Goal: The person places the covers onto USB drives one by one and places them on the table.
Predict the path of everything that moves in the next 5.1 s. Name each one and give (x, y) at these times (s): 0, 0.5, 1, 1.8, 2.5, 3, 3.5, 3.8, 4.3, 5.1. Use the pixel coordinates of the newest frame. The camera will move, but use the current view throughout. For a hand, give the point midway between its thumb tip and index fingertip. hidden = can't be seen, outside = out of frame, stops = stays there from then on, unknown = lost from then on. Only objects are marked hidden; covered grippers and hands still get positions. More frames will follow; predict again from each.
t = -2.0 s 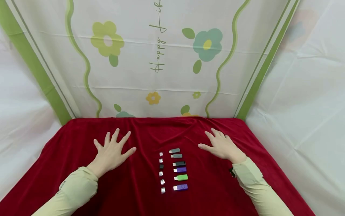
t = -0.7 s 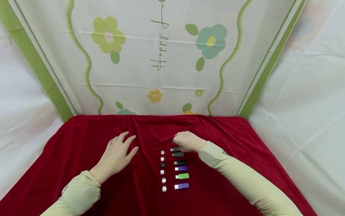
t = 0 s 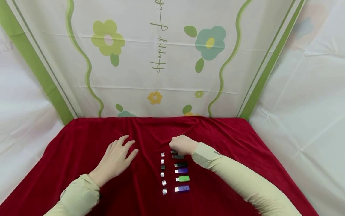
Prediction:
gray USB drive: (175, 152) (174, 150) (177, 140) (185, 143) (185, 143) (186, 143) (187, 141) (186, 143) (185, 143) (182, 145)
clear USB cap: (163, 154) (163, 154) (163, 154) (163, 154) hidden hidden hidden hidden hidden (156, 144)
left hand: (134, 148) (133, 150) (138, 152) (161, 152) (162, 157) (163, 157) (163, 157) (163, 157) (161, 154) (158, 148)
right hand: (178, 151) (175, 151) (178, 145) (186, 148) (186, 148) (187, 147) (188, 147) (187, 147) (186, 149) (184, 149)

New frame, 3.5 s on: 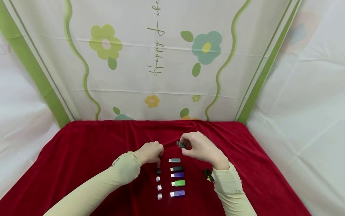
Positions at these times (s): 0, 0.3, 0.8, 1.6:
left hand: (159, 161) (159, 160) (157, 157) (153, 151)

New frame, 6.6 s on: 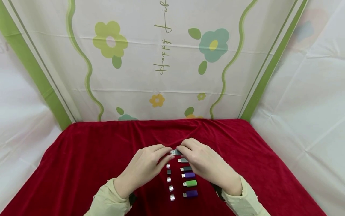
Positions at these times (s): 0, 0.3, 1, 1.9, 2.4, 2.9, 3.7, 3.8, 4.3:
gray USB drive: (178, 152) (178, 153) (178, 153) (179, 155) (177, 156) (179, 154) (182, 148) stops
clear USB cap: (173, 152) (174, 153) (173, 153) (174, 155) (172, 156) (174, 155) (178, 148) stops
left hand: (172, 157) (172, 157) (172, 158) (173, 159) (171, 160) (168, 163) (166, 169) stops

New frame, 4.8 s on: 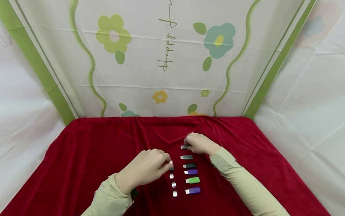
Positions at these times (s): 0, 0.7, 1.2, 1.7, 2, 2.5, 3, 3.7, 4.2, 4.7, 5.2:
gray USB drive: (187, 157) (187, 157) (187, 157) (187, 157) (185, 158) (185, 156) (189, 153) (193, 148) stops
left hand: (170, 169) (169, 168) (168, 169) (167, 172) (167, 172) (168, 173) (168, 175) (170, 164) (170, 160) stops
right hand: (189, 149) (189, 150) (188, 149) (185, 159) (185, 160) (188, 159) (193, 156) (196, 152) stops

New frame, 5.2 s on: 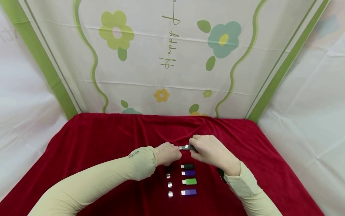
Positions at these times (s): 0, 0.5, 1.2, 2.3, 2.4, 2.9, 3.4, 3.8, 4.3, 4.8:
gray USB drive: (191, 147) (191, 147) (193, 143) (189, 143) (189, 143) (187, 144) (186, 144) (185, 144) (183, 146) (182, 148)
clear USB cap: hidden hidden (166, 147) (173, 142) (173, 143) (174, 142) (174, 143) (173, 142) (176, 145) (175, 147)
left hand: (170, 160) (169, 159) (170, 155) (176, 147) (176, 147) (176, 145) (177, 147) (177, 147) (179, 150) (177, 151)
right hand: (196, 151) (197, 151) (197, 146) (192, 145) (192, 145) (190, 146) (189, 146) (188, 147) (187, 148) (184, 150)

